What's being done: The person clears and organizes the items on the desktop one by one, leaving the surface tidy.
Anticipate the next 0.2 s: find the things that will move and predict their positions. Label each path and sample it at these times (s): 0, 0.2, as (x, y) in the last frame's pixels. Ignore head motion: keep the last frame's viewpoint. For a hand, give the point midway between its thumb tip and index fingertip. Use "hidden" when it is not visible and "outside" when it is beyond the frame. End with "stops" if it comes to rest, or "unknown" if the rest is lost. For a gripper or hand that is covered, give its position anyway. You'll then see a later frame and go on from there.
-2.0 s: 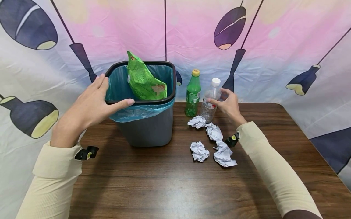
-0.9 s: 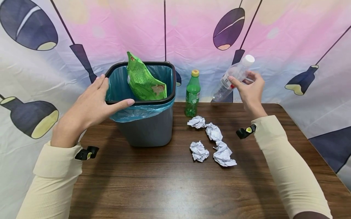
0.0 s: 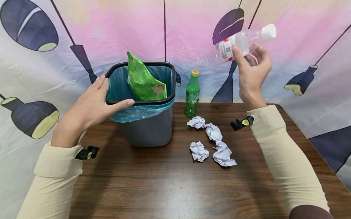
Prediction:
clear plastic bottle with white cap: (235, 46) (226, 42)
right hand: (237, 46) (231, 41)

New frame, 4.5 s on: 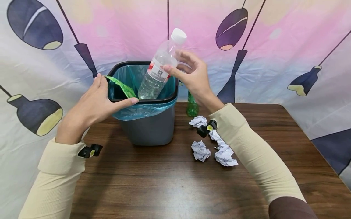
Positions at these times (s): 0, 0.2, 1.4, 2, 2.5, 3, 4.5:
clear plastic bottle with white cap: (160, 68) (158, 70) (155, 76) (163, 94) stops
green soda bottle with yellow cap: (191, 100) (191, 100) (191, 100) (191, 100) (191, 100) (191, 100) (193, 93)
right hand: (166, 59) (163, 61) (156, 68) (168, 60) (182, 60) (193, 65) (190, 88)

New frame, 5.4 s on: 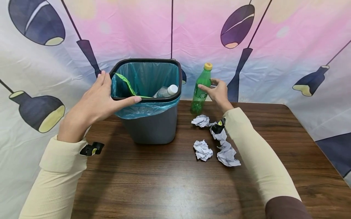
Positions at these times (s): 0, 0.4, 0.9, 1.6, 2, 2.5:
green soda bottle with yellow cap: (202, 89) (205, 80) (212, 68) (216, 52) (213, 48) (213, 44)
right hand: (200, 81) (203, 74) (211, 63) (216, 49) (214, 46) (214, 42)

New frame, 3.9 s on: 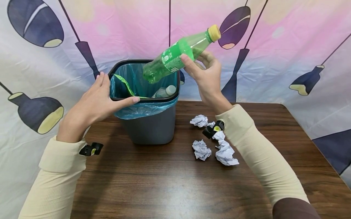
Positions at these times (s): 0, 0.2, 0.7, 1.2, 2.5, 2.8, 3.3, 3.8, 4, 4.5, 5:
green soda bottle with yellow cap: (179, 56) (175, 57) (167, 64) (150, 96) stops
crumpled white paper ball: (218, 135) (218, 135) (218, 135) (218, 135) (218, 135) (218, 135) (218, 135) (215, 130) (215, 130) (216, 129) (220, 120)
right hand: (183, 53) (180, 54) (172, 58) (178, 57) (209, 79) (210, 95) (211, 116) (210, 127) (210, 128) (213, 127) (216, 118)

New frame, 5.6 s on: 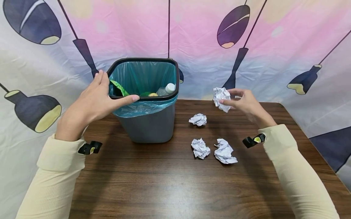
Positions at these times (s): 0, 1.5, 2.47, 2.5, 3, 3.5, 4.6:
crumpled white paper ball: (222, 99) (198, 62) (174, 63) (174, 63) (147, 88) stops
right hand: (218, 96) (197, 60) (174, 60) (174, 60) (176, 60) (188, 56) (214, 105)

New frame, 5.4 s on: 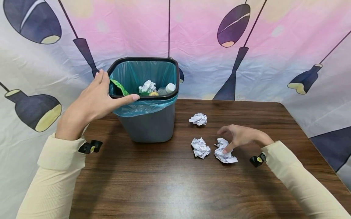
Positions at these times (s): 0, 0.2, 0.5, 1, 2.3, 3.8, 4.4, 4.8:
crumpled white paper ball: (224, 152) (224, 152) (224, 152) (224, 149) (213, 105) (185, 68) (152, 82) (152, 82)
right hand: (216, 143) (216, 147) (217, 149) (218, 146) (211, 102) (183, 65) (178, 63) (187, 61)

